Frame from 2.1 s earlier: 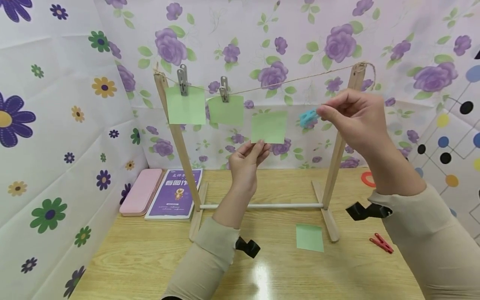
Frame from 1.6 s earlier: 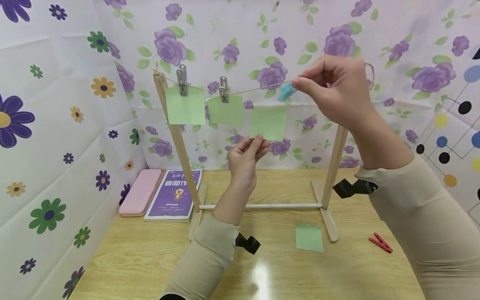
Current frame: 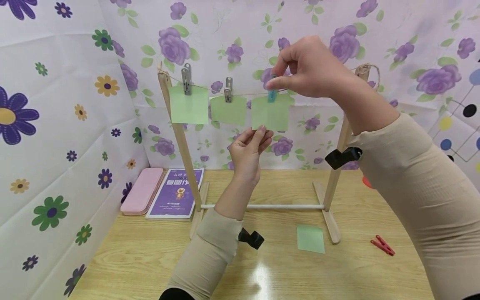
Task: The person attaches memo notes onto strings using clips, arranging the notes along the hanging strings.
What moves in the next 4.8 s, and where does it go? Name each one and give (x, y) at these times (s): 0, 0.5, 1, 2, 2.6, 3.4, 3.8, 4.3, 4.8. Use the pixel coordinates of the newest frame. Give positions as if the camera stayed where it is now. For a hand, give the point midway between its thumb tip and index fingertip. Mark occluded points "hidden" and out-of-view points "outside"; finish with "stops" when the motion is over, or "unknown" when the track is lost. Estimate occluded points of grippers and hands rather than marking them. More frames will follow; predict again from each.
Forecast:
left hand: (261, 128) (261, 128) (261, 129) (261, 129) (260, 143) (271, 201) (283, 216) (296, 225) (294, 236)
right hand: (268, 86) (267, 88) (264, 84) (298, 100) (322, 147) (343, 203) (353, 215) (363, 234) (370, 237)

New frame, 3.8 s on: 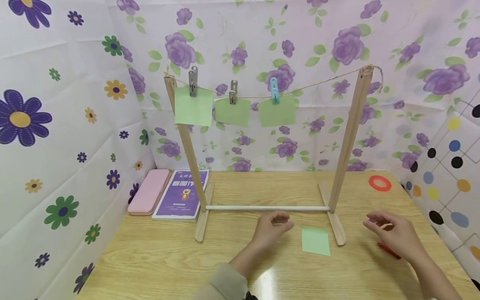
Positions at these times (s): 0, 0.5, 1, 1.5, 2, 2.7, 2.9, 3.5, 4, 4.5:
green memo note: (316, 241) (316, 241) (310, 240) (295, 218) (291, 214) (293, 195) (293, 190) (295, 172) (303, 162) (312, 150)
red clothespin: (389, 250) (390, 239) (391, 242) (390, 235) (392, 228) (382, 204) (380, 195) (378, 175) (382, 149) (367, 127)
left hand: (288, 217) (301, 227) (299, 238) (287, 220) (281, 214) (283, 200) (285, 195) (284, 178) (291, 169) (301, 160)
right hand: (359, 217) (369, 236) (376, 240) (377, 234) (379, 227) (379, 204) (378, 197) (380, 176) (387, 146) (375, 119)

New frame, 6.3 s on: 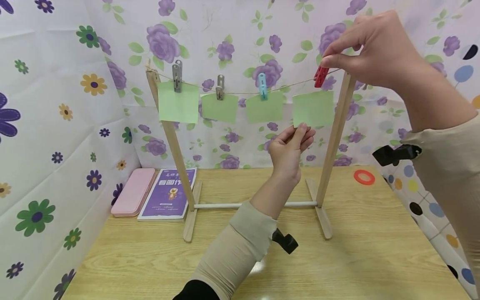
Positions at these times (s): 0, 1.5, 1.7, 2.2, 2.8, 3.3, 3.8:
green memo note: (313, 109) (313, 101) (315, 101) (317, 103) (317, 102) (322, 99) (322, 99)
right hand: (319, 62) (319, 64) (318, 67) (318, 71) (315, 73) (321, 53) (341, 71)

